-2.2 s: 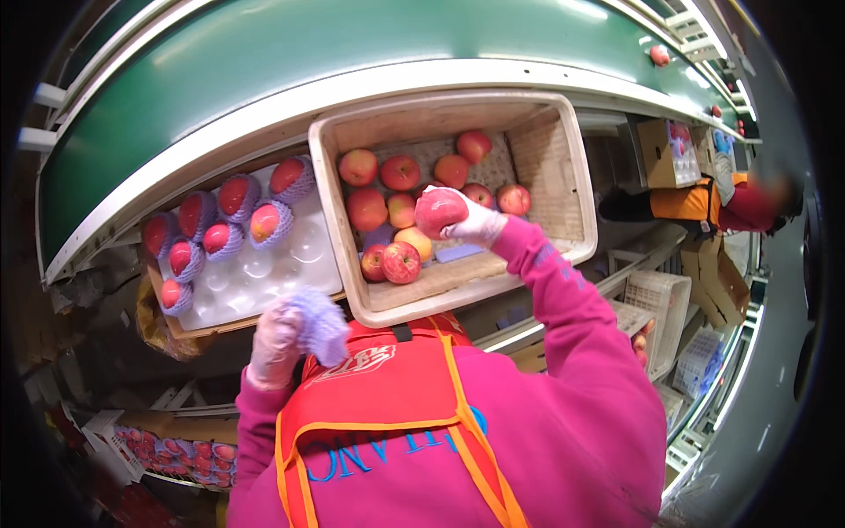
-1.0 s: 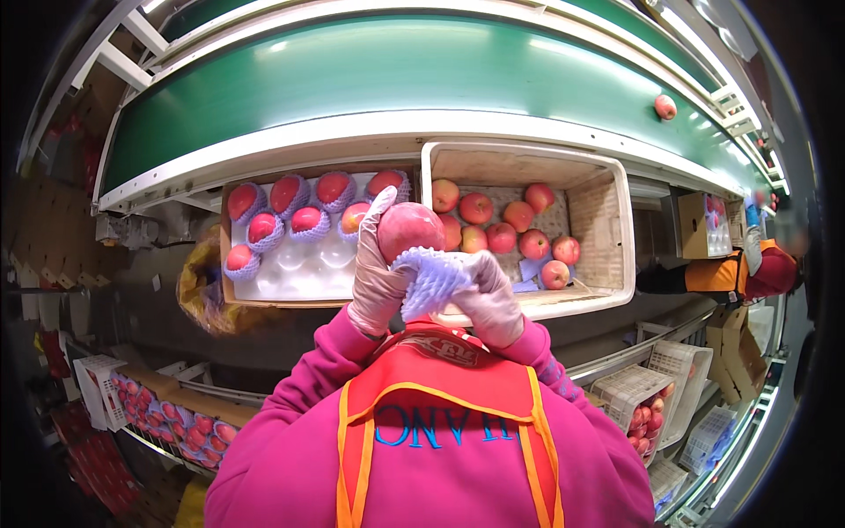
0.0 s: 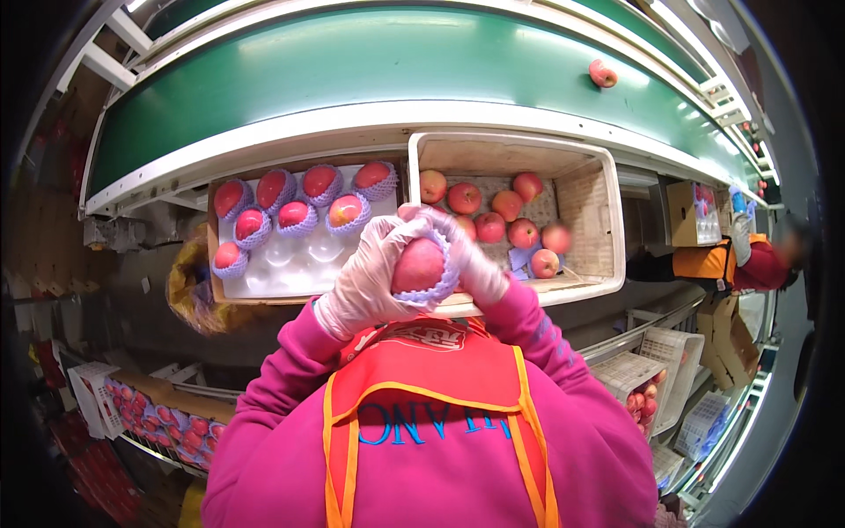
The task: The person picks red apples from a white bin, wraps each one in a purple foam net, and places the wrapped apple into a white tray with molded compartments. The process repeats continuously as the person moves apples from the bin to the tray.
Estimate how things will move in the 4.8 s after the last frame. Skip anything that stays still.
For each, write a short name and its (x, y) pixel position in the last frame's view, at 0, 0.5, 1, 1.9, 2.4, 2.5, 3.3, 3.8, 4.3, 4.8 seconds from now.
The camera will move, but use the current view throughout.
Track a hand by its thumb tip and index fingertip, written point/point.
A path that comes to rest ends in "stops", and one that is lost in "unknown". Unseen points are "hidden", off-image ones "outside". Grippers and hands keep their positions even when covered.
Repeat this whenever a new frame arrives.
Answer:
red apple: (420, 267) (389, 281) (314, 279) (278, 252) (272, 246) stops
purple foam net: (442, 271) (416, 274) (325, 299) (284, 265) (283, 256) stops
red-yellow apple: (602, 74) (602, 74) (602, 74) (602, 74) (602, 74) (602, 74) (390, 129) (521, 230) (521, 224) (518, 247)
left hand: (429, 304)/(418, 215) (379, 283)/(388, 240) (301, 273)/(316, 262) (273, 258)/(275, 255) (252, 249)/(237, 215) (262, 249)/(247, 212) (256, 246)/(244, 211) (302, 230)/(303, 207) (376, 270)/(382, 250) (398, 289)/(409, 274)
right hand: (421, 223)/(401, 210) (394, 329)/(401, 218) (312, 304)/(298, 240) (285, 272)/(275, 229) (373, 126)/(367, 96) (361, 88)/(373, 47) (431, 145)/(384, 132) (522, 219)/(515, 227) (517, 224)/(521, 224) (518, 275)/(507, 269)

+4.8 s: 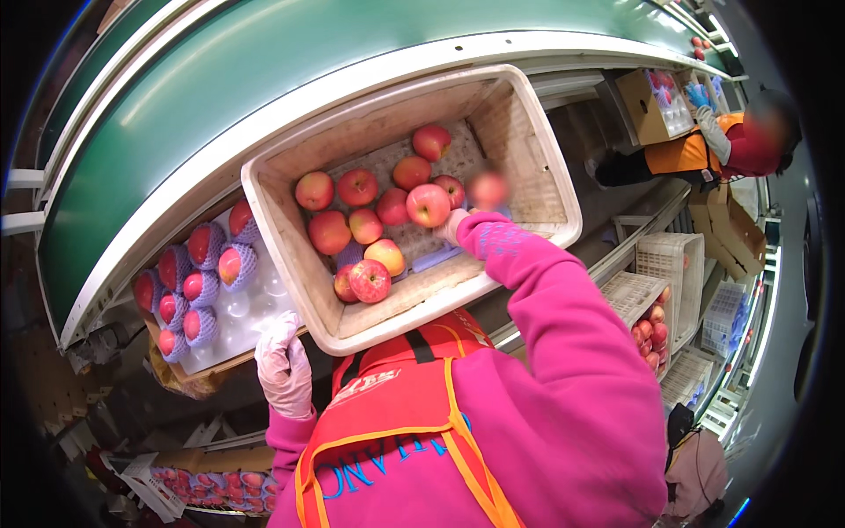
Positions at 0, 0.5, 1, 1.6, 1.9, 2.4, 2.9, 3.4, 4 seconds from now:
purple foam net: (434, 257) (370, 327) (345, 333) (338, 313) (352, 325) (336, 305) (291, 304) (293, 319) (260, 405)
red-yellow apple: (357, 187) (357, 187) (357, 187) (357, 187) (357, 187) (357, 187) (357, 191) (336, 225) (293, 315)
left hand: (293, 341)/(293, 325) (357, 322)/(354, 282) (343, 298)/(337, 289) (322, 303)/(310, 298) (346, 311)/(349, 300) (331, 310)/(344, 302) (282, 303)/(316, 294) (309, 322)/(324, 303) (280, 361)/(232, 317)
right hand: (452, 245)/(439, 240) (368, 298)/(365, 282) (358, 297)/(358, 289) (362, 290)/(369, 280) (348, 304)/(358, 289) (338, 281)/(341, 268) (352, 198)/(364, 175) (339, 251)/(334, 198) (286, 354)/(289, 270)

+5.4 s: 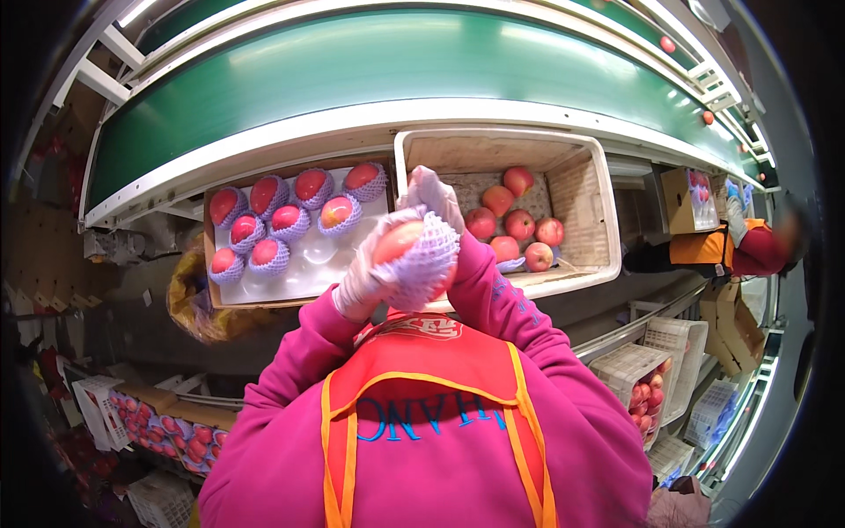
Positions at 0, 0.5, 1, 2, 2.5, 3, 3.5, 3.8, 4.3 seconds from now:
purple foam net: (428, 261) (419, 276) (397, 284) (408, 269) (402, 264) (350, 280) (308, 271) (311, 263) (313, 260)
red-yellow apple: (411, 253) (403, 249) (379, 267) (383, 258) (375, 259) (333, 278) (304, 257) (308, 249) (307, 244)
left hand: (404, 278)/(418, 214) (426, 301)/(363, 188) (372, 266)/(372, 230) (340, 251)/(387, 241) (377, 259)/(366, 228) (335, 278)/(343, 261) (290, 267)/(306, 260) (312, 256)/(309, 252) (300, 253)/(317, 251)
right hand: (423, 161)/(422, 200) (449, 249)/(419, 193) (386, 309)/(381, 201) (375, 305)/(398, 215) (368, 296)/(389, 218) (359, 312)/(352, 222) (304, 278)/(311, 236) (331, 274)/(317, 226) (329, 268)/(320, 219)

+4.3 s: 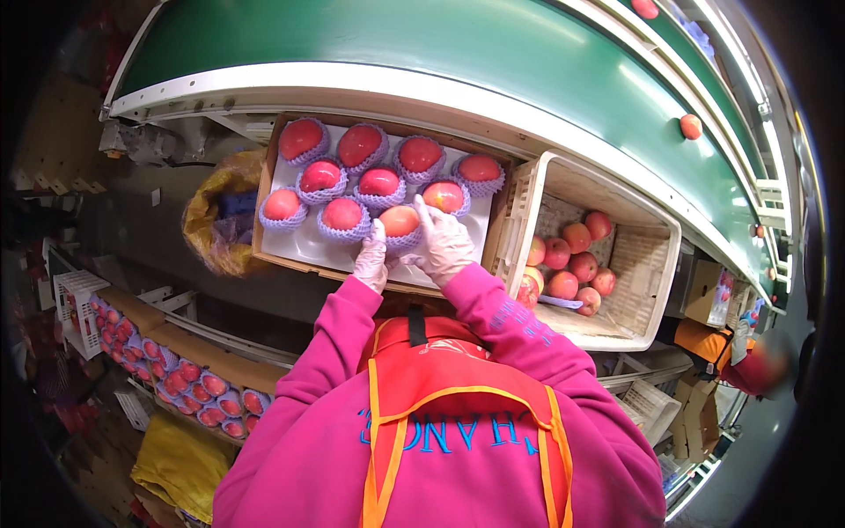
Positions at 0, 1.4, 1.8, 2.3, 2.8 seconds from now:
purple foam net: (401, 243) (421, 244) stops
orange-red apple: (691, 127) (634, 113) (636, 239) (565, 280) (546, 287)
left hand: (378, 223)/(391, 222) (360, 305)/(363, 303) (405, 271)/(411, 259) (490, 286)/(487, 272) (457, 292)/(456, 277)
right hand: (410, 253)/(422, 199) (620, 114)/(629, 96) (642, 222)/(596, 209) (547, 288)/(557, 261) (557, 288)/(559, 288)

